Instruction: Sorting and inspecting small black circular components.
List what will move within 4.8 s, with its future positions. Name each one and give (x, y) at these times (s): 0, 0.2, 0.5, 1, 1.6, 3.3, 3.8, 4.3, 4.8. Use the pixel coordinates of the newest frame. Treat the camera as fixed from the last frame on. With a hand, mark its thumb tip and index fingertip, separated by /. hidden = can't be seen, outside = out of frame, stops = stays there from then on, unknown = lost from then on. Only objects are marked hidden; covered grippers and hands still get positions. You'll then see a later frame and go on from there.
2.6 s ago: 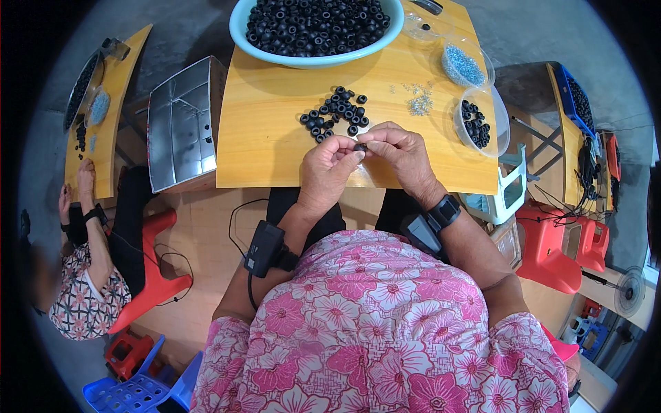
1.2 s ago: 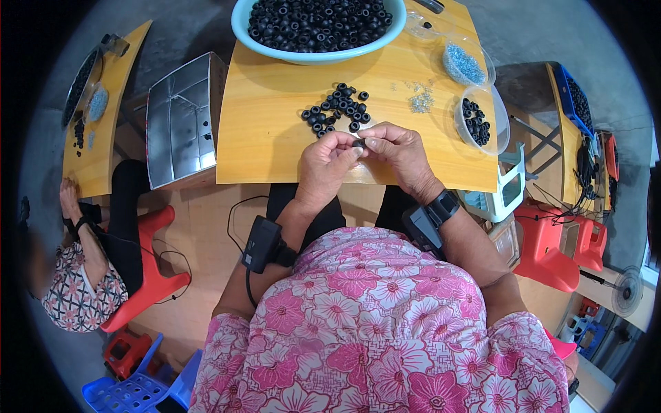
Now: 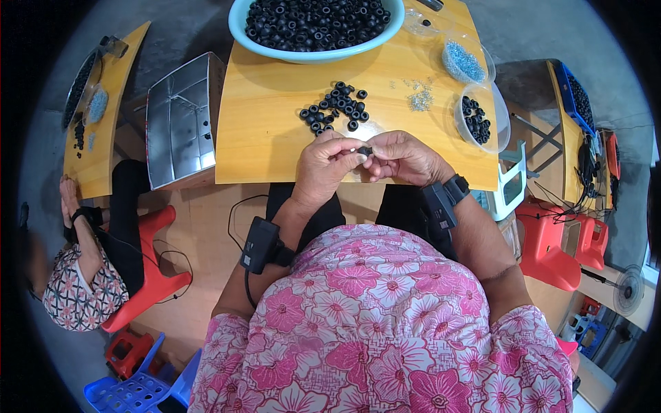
left hand: (358, 158)/(360, 148) (357, 160)/(360, 150) (360, 162)/(365, 152) (359, 163)/(365, 154) (364, 167)/(369, 143) (367, 159)/(369, 141) (371, 155)/(374, 140) (361, 163)/(366, 138) (363, 170)/(367, 165)
right hand: (375, 146)/(364, 157) (375, 149)/(366, 161) (373, 151)/(364, 163) (376, 157)/(365, 165) (371, 159)/(361, 159) (360, 156)/(359, 147) (365, 151)/(364, 145) (483, 112)/(488, 118) (378, 106)/(369, 91)

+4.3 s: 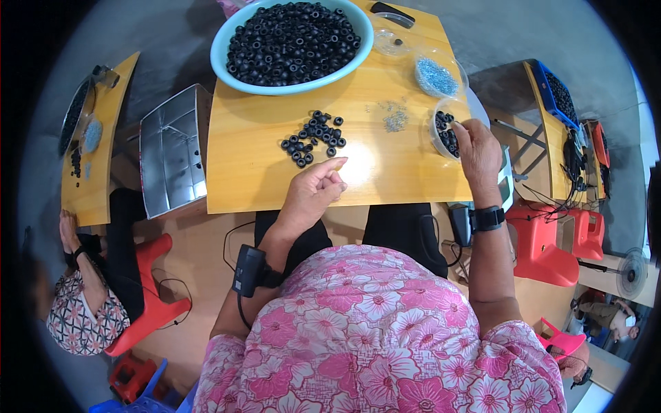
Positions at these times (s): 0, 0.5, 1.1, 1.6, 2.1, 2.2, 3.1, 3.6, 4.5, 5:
small black round component: (338, 121) (338, 121) (354, 131) (343, 180) (343, 185) (344, 186) (345, 187) (340, 178) (345, 181) (347, 183)
left hand: (342, 187)/(345, 163) (344, 194)/(348, 189) (342, 192)/(347, 178) (345, 189)/(347, 175) (344, 194)/(346, 184) (345, 195)/(345, 184) (345, 196)/(346, 185) (339, 186)/(341, 177) stops
right hand: (457, 126)/(463, 130) (355, 131)/(345, 117) (359, 135)/(357, 127) (348, 180)/(342, 183) (400, 138)/(400, 132) (393, 133)/(392, 128) (367, 126)/(371, 125) (365, 150)/(365, 147) (356, 179)/(351, 168) (352, 176)/(350, 168)

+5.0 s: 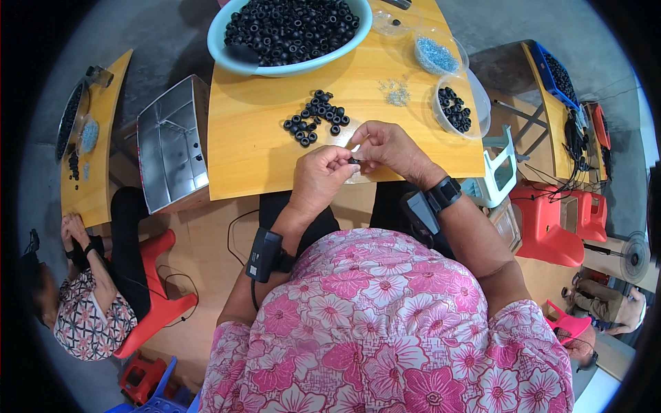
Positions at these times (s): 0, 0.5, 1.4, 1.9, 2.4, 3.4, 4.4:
small black round component: (344, 121) (344, 121) (344, 121) (344, 121) (344, 121) (355, 130) (356, 128)
right hand: (358, 155)/(355, 147) (352, 158)/(353, 154) (350, 120)/(346, 111) (347, 106)/(342, 101) (341, 117)/(338, 106) (354, 113)/(345, 105) (362, 144)/(355, 138)

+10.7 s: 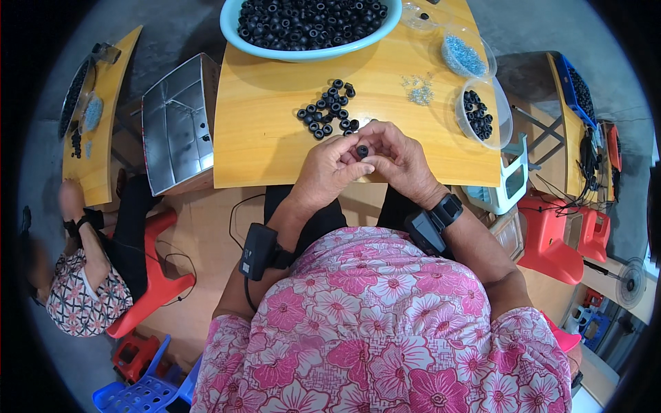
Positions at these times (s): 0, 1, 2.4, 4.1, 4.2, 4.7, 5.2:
right hand: (368, 160)/(363, 133) (367, 157)/(359, 137) (379, 148)/(369, 147) (372, 157)/(366, 137) (372, 157)/(366, 137) (366, 157)/(362, 139) (368, 150)/(366, 126)

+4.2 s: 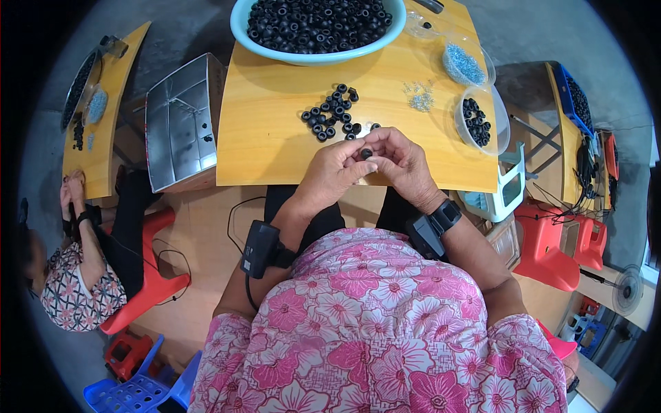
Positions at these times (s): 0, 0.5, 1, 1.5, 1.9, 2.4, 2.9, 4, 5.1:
left hand: (374, 165)/(373, 151) (368, 166)/(371, 148) (369, 161)/(373, 141) (365, 158)/(367, 152) (364, 158)/(365, 153) (361, 155)/(362, 152) (361, 159)/(363, 148) (375, 169)/(375, 148) (375, 166)/(373, 153)
right hand: (373, 160)/(368, 141) (367, 160)/(363, 142) (370, 153)/(368, 130) (380, 145)/(370, 142) (374, 145)/(368, 149) (375, 145)/(368, 146) (375, 146)/(364, 162) (366, 163)/(363, 151) (366, 161)/(367, 153)

